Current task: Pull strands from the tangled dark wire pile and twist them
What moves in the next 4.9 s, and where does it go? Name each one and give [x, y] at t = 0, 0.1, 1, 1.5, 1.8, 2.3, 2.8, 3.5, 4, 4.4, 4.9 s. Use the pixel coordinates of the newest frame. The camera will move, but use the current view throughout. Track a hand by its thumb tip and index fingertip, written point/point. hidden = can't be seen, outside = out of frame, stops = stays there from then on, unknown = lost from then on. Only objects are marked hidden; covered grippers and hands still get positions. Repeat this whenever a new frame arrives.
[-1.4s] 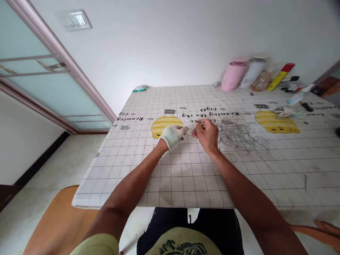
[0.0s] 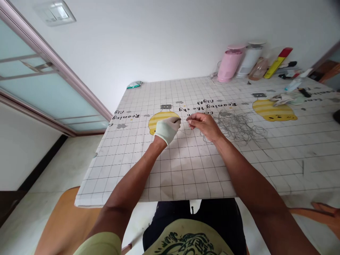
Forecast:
right hand: [188, 121]/[187, 121] [189, 122]/[186, 121] [187, 125]/[182, 121] [187, 127]/[182, 124] [189, 129]/[182, 129] [192, 117]/[191, 122] [188, 119]/[184, 127] [196, 116]/[191, 116] [191, 122]/[188, 121] [196, 115]/[190, 119] [191, 116]/[189, 117]

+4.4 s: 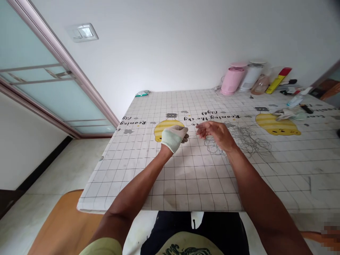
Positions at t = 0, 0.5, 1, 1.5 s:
thin dark wire strand: [192, 128] [189, 125] [195, 126] [202, 131]
left hand: [187, 130]/[188, 134] [184, 125]/[184, 130] [189, 131]/[191, 130] [197, 139]/[198, 137]
right hand: [202, 125]/[196, 128] [197, 126]/[195, 127] [200, 125]/[199, 126] [204, 127]/[203, 126]

